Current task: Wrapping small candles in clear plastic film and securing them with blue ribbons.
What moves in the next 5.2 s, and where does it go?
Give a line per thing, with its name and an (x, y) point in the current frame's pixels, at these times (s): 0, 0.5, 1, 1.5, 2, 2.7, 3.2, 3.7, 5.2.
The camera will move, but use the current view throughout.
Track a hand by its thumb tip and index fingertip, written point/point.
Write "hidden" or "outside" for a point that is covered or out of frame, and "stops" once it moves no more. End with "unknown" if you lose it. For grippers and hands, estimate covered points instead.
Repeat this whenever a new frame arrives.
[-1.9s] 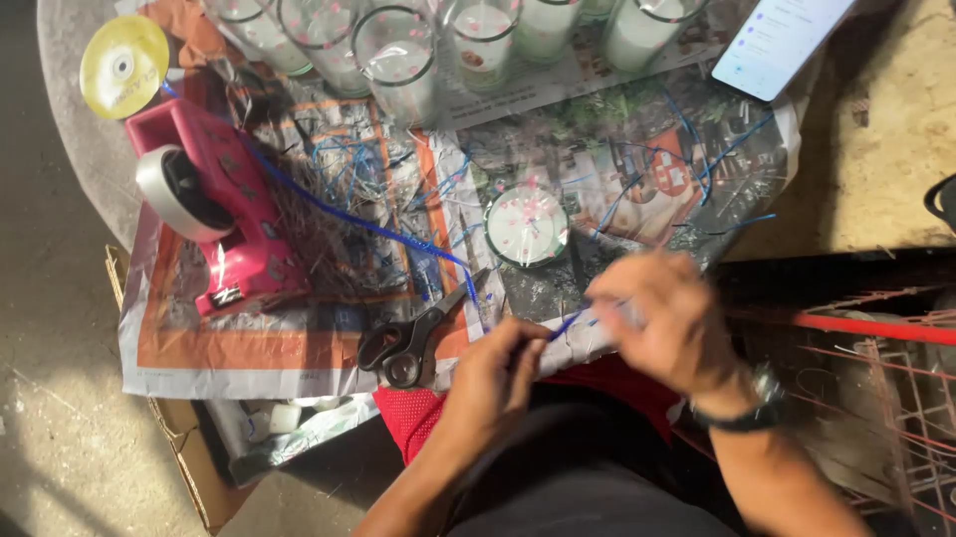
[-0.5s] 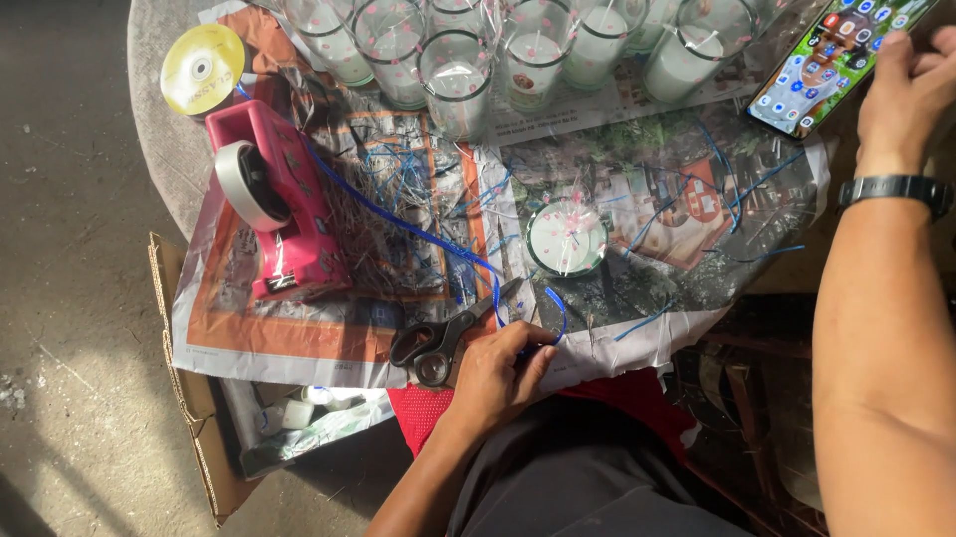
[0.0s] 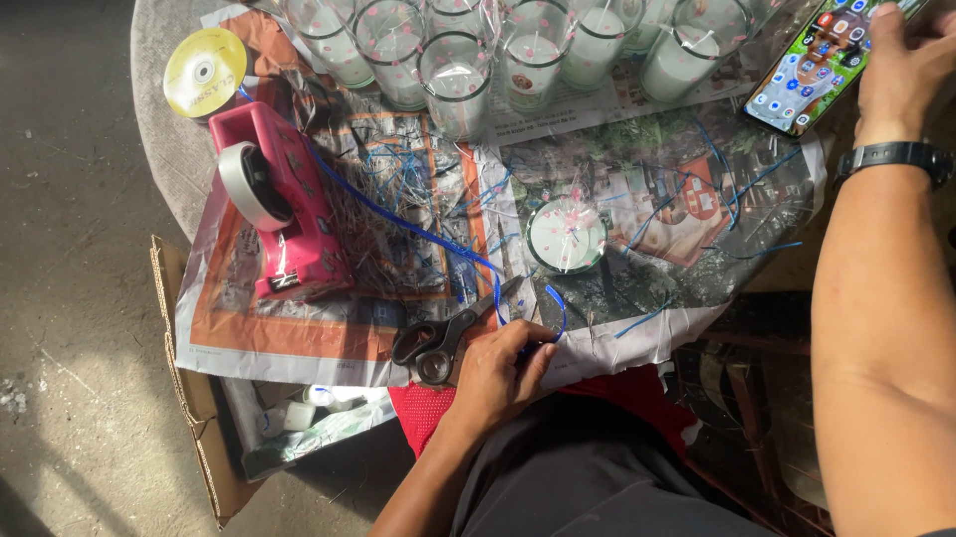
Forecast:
film-wrapped glass candle: (566, 236) (566, 236) (566, 236) (566, 236) (566, 236) (561, 259) (573, 257) stops
long blue ribbon: (478, 260) (469, 248) (404, 237) (412, 237) (451, 252) (437, 254) (450, 253) (448, 256) (444, 262)
left hand: (553, 348)/(548, 339) (539, 336)/(547, 343) (555, 157)/(547, 164) (537, 191)/(534, 192) (554, 264)/(555, 249) (551, 246)/(548, 248) (572, 217)/(568, 216) (557, 233)/(563, 232) (562, 231)/(558, 226)
right hand: (893, 4)/(915, 18) (713, 230)/(705, 215) (580, 164)/(561, 107) (609, 191)/(602, 183) (584, 257)/(590, 249) (551, 237)/(553, 232) (584, 223)/(579, 223) (585, 240)/(594, 234) (583, 234)/(582, 229)

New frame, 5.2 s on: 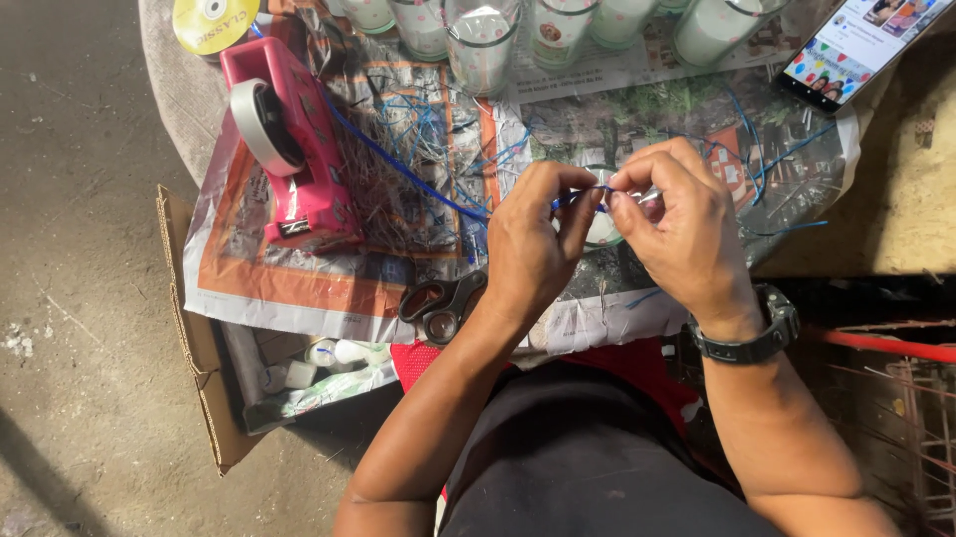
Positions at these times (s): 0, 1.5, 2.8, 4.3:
long blue ribbon: (471, 213) (481, 218) (513, 223) (532, 263)
left hand: (598, 187)/(594, 182) (568, 240)/(557, 242) (629, 291)/(619, 307) (643, 103)/(631, 70)
right hand: (618, 194)/(617, 187) (627, 191)/(637, 199) (608, 157)/(588, 161) (654, 82)/(625, 102)

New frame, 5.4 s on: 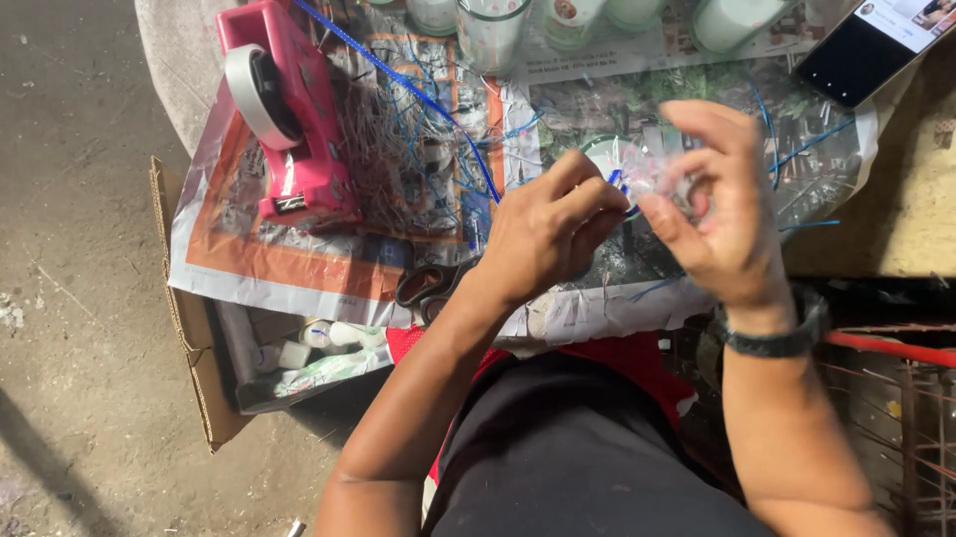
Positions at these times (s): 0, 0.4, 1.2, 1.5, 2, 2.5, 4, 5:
long blue ribbon: (485, 172) (481, 171) (486, 176) (485, 171) (489, 181) (483, 191) (522, 235) (531, 233)
black-handled scissors: (436, 286) (436, 286) (436, 286) (436, 286) (436, 286) (436, 286) (470, 262) (598, 277)
left hand: (618, 203)/(616, 204) (609, 178)/(608, 179) (607, 165)/(599, 183) (607, 166)/(606, 167) (588, 217)/(574, 216) (610, 261)/(592, 248) (436, 285)/(448, 254) (595, 343)/(594, 287)
right hand: (649, 182)/(654, 155) (614, 174)/(618, 168) (653, 162)/(636, 159) (628, 167)/(635, 174) (727, 160)/(707, 121) (624, 165)/(608, 160) (603, 239)/(656, 140) (658, 210)/(658, 211)

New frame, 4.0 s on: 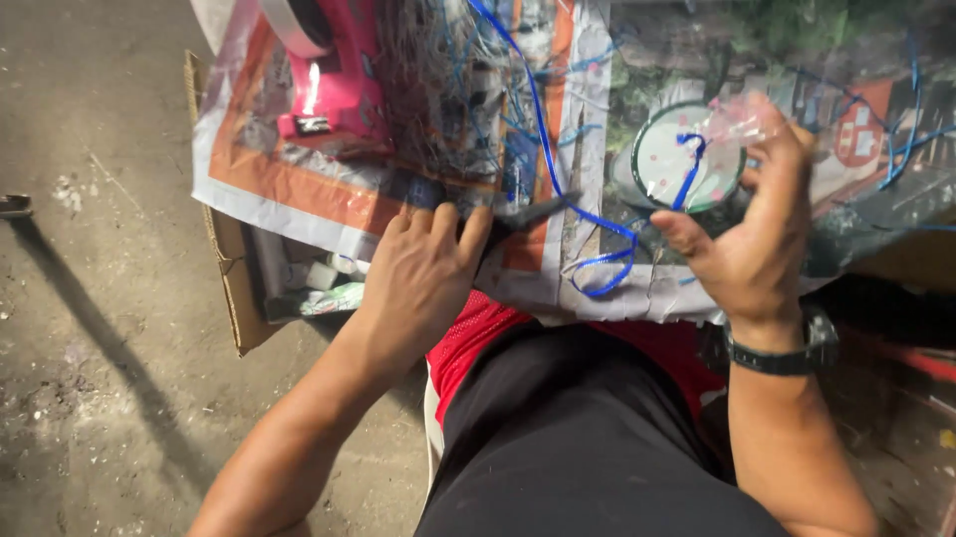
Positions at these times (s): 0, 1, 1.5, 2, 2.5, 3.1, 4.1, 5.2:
film-wrapped glass candle: (684, 158) (684, 158) (684, 158) (681, 149) (676, 158) (679, 147) (679, 147) (299, 259)
long blue ribbon: (565, 201) (571, 203) (573, 204) (554, 162) stops
black-handled scissors: (500, 227) (644, 273) (669, 250) (555, 132) (651, 115) (497, 140) (471, 202) (526, 164)
left hand: (460, 244)/(478, 211) (628, 343)/(639, 275) (651, 313)/(676, 248) (491, 159)/(525, 78) (594, 123)/(613, 63) (456, 201)/(470, 141) (438, 257)/(443, 205) (315, 253)/(284, 261)
right hand: (662, 224)/(758, 107) (740, 198)/(737, 198) (739, 198)/(736, 197) (706, 137)/(715, 97) (724, 105)/(746, 104) (639, 300)/(663, 312) (654, 222)/(740, 67) unknown

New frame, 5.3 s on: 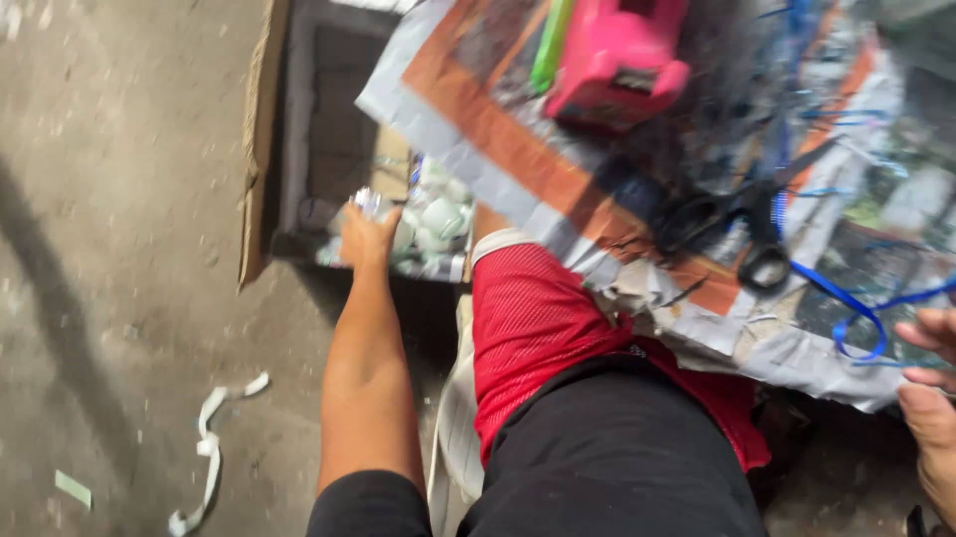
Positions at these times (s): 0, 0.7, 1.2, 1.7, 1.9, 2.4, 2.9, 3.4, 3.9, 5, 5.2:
thin blue ribbon strip: hidden hidden hidden hidden hidden hidden hidden hidden (940, 199) (944, 285) outside
left hand: (397, 209)/(357, 210) (433, 251)/(402, 241) (701, 247)/(684, 229) (818, 70)/(788, 81) (748, 28)/(759, 15) outside outside outside outside outside outside

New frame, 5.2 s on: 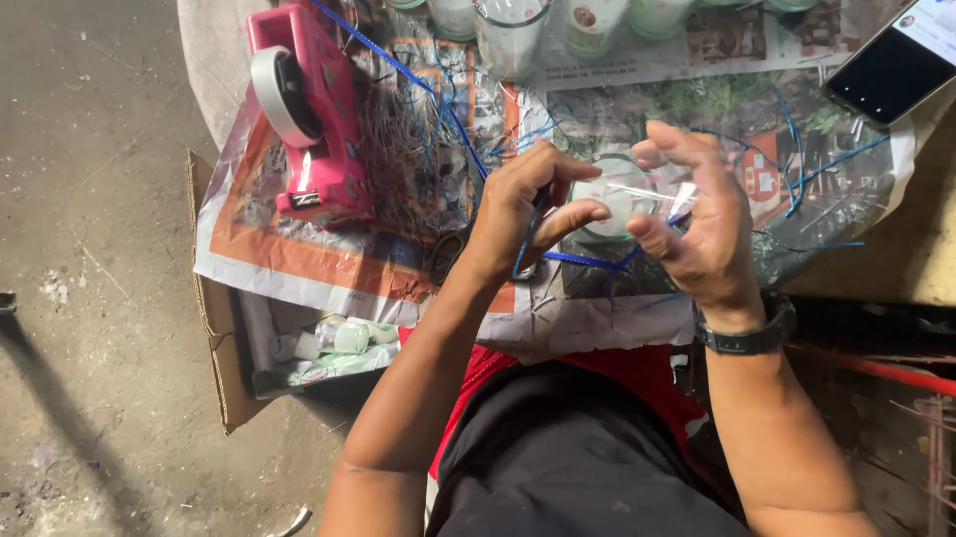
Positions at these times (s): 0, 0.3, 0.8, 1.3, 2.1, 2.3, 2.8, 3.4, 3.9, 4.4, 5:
film-wrapped glass candle: (617, 197) (603, 214) (601, 215) (610, 221) (607, 229) (605, 236) (613, 239) (611, 247) (606, 250) (605, 245) (605, 242)
thin blue ribbon strip: (527, 239) (531, 246) (536, 257) (571, 264) (566, 269) (572, 276) (565, 274) (547, 287) (555, 285) (553, 280) (538, 287)
left hand: (604, 213)/(594, 178) (609, 213)/(604, 167) (604, 221)/(598, 172) (621, 222)/(607, 193) (608, 219)/(599, 223) (603, 226)/(591, 226) (596, 237)/(597, 217) (596, 249)/(599, 234) (603, 236)/(596, 230) (595, 229)/(590, 221) (593, 232)/(606, 228)
right hand: (632, 220)/(651, 137) (611, 187)/(617, 178) (612, 197)/(633, 197) (628, 202)/(635, 197) (630, 236)/(627, 181) (621, 234)/(615, 196) (630, 220)/(618, 210) (616, 228)/(609, 220) (614, 240)/(604, 211) (626, 223)/(605, 230) (605, 223)/(596, 214)

